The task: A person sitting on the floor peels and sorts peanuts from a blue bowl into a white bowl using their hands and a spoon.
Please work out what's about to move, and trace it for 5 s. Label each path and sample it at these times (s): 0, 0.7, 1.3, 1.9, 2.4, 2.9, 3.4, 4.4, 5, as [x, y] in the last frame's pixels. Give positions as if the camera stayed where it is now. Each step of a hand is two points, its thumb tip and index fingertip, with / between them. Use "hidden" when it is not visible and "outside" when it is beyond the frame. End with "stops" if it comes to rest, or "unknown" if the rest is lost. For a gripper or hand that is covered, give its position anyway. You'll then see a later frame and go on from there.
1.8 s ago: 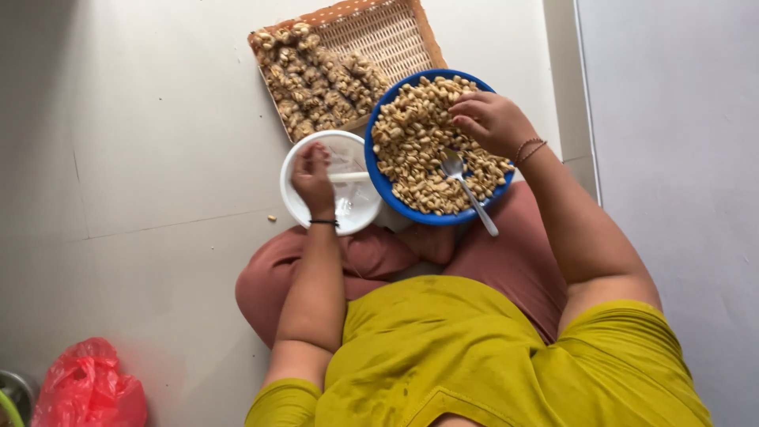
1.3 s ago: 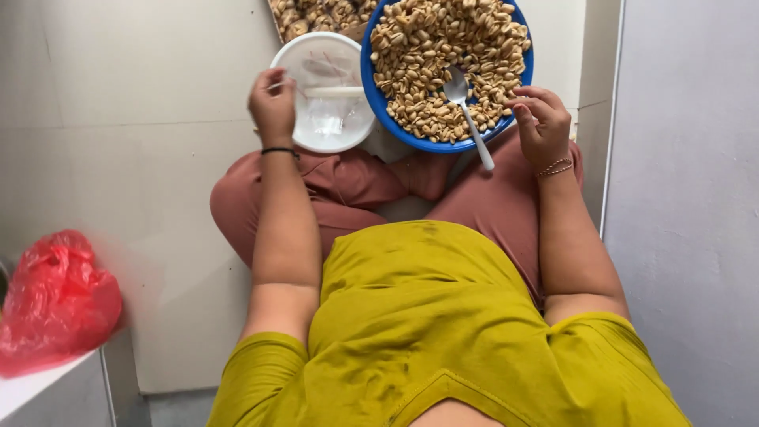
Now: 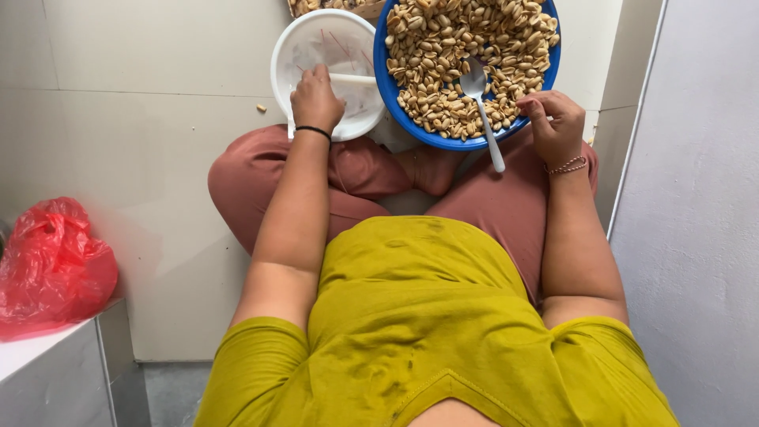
small clear plastic bag: hidden [333, 100] [325, 87] [348, 79] [391, 103] [408, 90] [418, 85] [427, 89] [428, 87]
left hand: [335, 100]/[324, 78] [335, 100]/[336, 103] [334, 85]/[311, 93] [350, 72]/[350, 69] [386, 106]/[387, 97] [412, 107]/[408, 95] [410, 102]/[410, 95] [420, 95]/[420, 95] [419, 91]/[413, 96]
right hand: [525, 99]/[520, 102] [527, 98]/[520, 101] [523, 97]/[517, 101] [520, 92]/[515, 82] [421, 92]/[419, 94] [425, 96]/[431, 102] [422, 99]/[427, 109] [421, 100]/[437, 110] [445, 91]/[444, 93]

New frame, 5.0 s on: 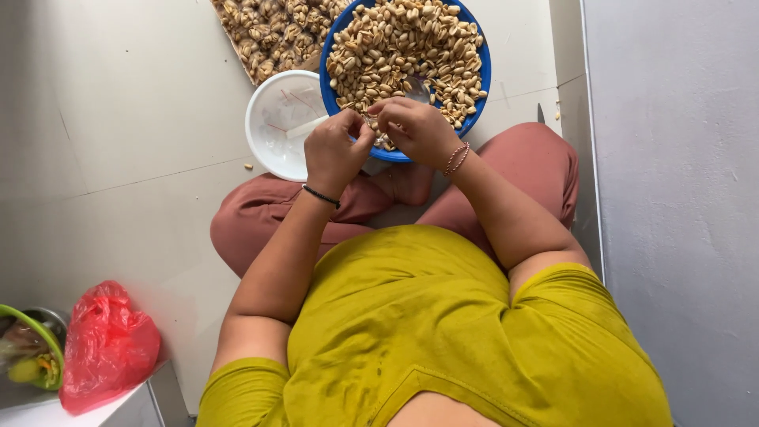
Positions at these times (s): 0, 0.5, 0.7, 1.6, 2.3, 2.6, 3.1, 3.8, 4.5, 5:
small clear plastic bag: [370, 123] [371, 133] [369, 137] [374, 144] [375, 141] [371, 138] [355, 123] [358, 125] [367, 140] [365, 144]
left hand: [364, 128]/[361, 134] [381, 142]/[356, 99] [386, 158]/[377, 109] [389, 153]/[380, 137] [399, 160]/[377, 115] [389, 142]/[369, 135] [368, 142]/[364, 153] [375, 148]/[372, 153] [385, 145]/[371, 117] [389, 148]/[365, 122]
right hand: [386, 123]/[384, 125] [390, 122]/[386, 125] [385, 128]/[381, 133] [378, 148]/[375, 148] [386, 136]/[378, 136] [381, 133]/[375, 131] [378, 130]/[374, 128] [376, 138]/[372, 133] [382, 143]/[374, 139] [386, 143]/[370, 142]

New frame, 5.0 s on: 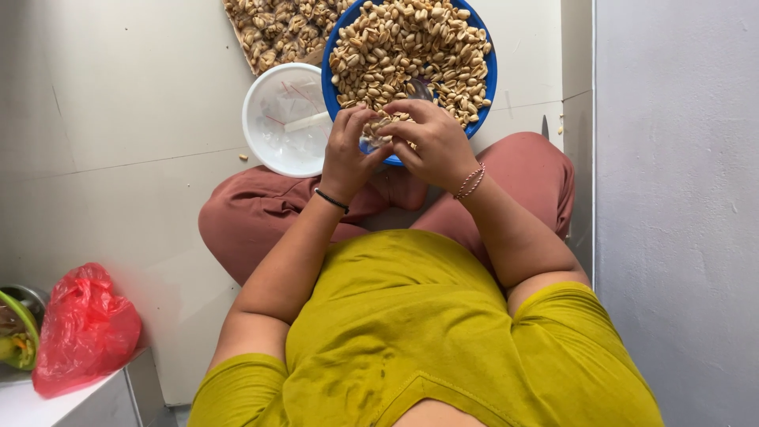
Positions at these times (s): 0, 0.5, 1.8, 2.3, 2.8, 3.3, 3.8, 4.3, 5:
metal spoon: [423, 93] [423, 93] [423, 93] [434, 126] [446, 109] [467, 82] [466, 75] [455, 70] [470, 67]
small clear plastic bag: [375, 138] [373, 138] [372, 138] [361, 137] [356, 138] [353, 134] [356, 135] [355, 124] [372, 94]
left hand: [398, 143]/[376, 115] [398, 150]/[372, 126] [399, 155]/[376, 134] [390, 149]/[361, 128] [384, 146]/[355, 127] [378, 146]/[352, 124] [379, 149]/[353, 124] [379, 130]/[353, 115] [391, 103]/[366, 86]
right hand: [397, 138]/[381, 136] [402, 132]/[384, 141] [400, 131]/[390, 147] [440, 130]/[461, 129] [454, 127]/[451, 120] [509, 77]/[496, 71] [509, 67]/[503, 47] [503, 65]/[490, 59] [527, 62]/[512, 53]

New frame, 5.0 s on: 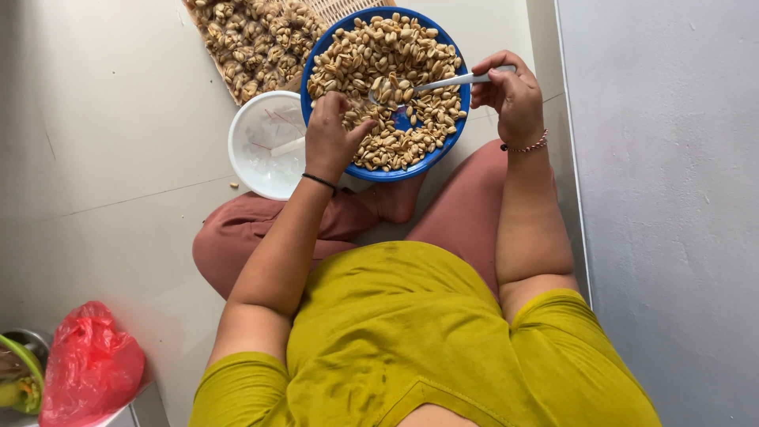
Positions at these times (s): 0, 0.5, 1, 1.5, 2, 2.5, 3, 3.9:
metal spoon: [441, 83] [429, 98] [410, 110] stops
small clear plastic bag: [353, 115] [346, 131] [367, 133] [378, 128] [373, 119] [368, 120] [371, 143] [362, 122]
left hand: [372, 122]/[346, 108] [363, 135]/[337, 125] [392, 153]/[354, 129] [406, 162]/[371, 116] [385, 136]/[369, 139] [361, 138]/[359, 136] [362, 151]/[370, 135] [373, 150]/[361, 115]
right hand: [496, 74]/[481, 67] [460, 107]/[454, 97] [414, 130]/[419, 132] [388, 134]/[388, 135] [388, 135]/[395, 136] [372, 139]/[381, 140] [382, 143]/[382, 139] [376, 130]/[363, 117]

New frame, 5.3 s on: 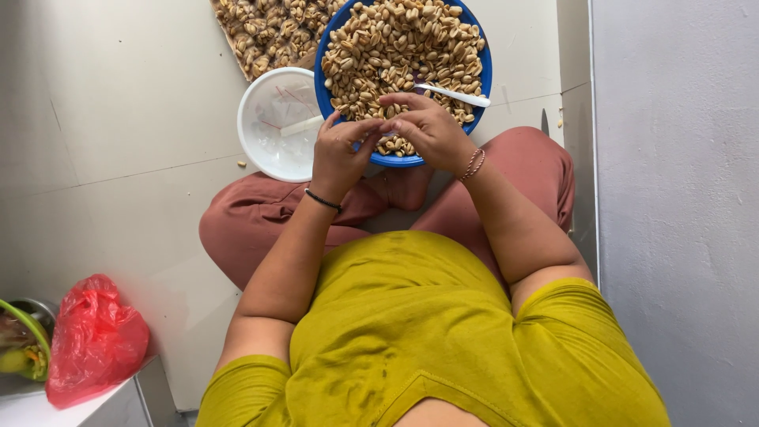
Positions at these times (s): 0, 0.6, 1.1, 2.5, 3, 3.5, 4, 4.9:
metal spoon: [438, 90] [438, 90] [438, 90] [424, 92] [428, 89] [437, 70] [466, 66] [418, 131]
small clear plastic bag: [379, 133] [382, 142] [384, 158] [367, 140] [360, 138] [356, 131] [362, 109] [393, 123]
left hand: [378, 135]/[382, 123] [387, 145]/[391, 122] [406, 169]/[402, 139] [379, 142]/[370, 130] [376, 142]/[366, 127] [374, 136]/[362, 119] [375, 110]/[365, 99] [411, 130]/[404, 102]
right hand: [398, 122]/[380, 130] [391, 142]/[392, 136] [382, 166]/[387, 148] [469, 92]/[472, 85] [462, 95]/[465, 91] [486, 51]/[466, 54] [531, 38]/[505, 43] [427, 120]/[419, 113]

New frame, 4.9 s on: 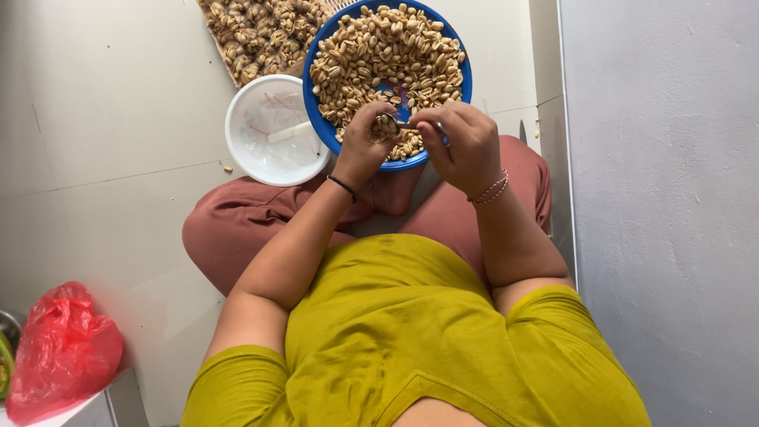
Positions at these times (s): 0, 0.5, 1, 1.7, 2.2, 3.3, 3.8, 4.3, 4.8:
metal spoon: [421, 127] [420, 138] [420, 147] [470, 86] [415, 92] [416, 139] [418, 145] [449, 80] [439, 84]
small clear plastic bag: [383, 128] [383, 128] [382, 140] [372, 149] [367, 148] [387, 148] [379, 151] [362, 151] [364, 142]
left hand: [400, 135]/[394, 108] [388, 135]/[389, 108] [394, 151]/[398, 129] [384, 159]/[387, 145] [378, 157]/[382, 143] [403, 161]/[403, 138] [395, 162]/[394, 134] [378, 162]/[379, 146] [379, 157]/[377, 135]
right hand: [420, 124]/[412, 117] [430, 149]/[417, 135] [444, 171]/[427, 156] [502, 62]/[490, 67] [445, 73]/[432, 77] [427, 132]/[417, 129] [443, 150]/[427, 143] [473, 67]/[463, 69] [482, 62]/[466, 68]

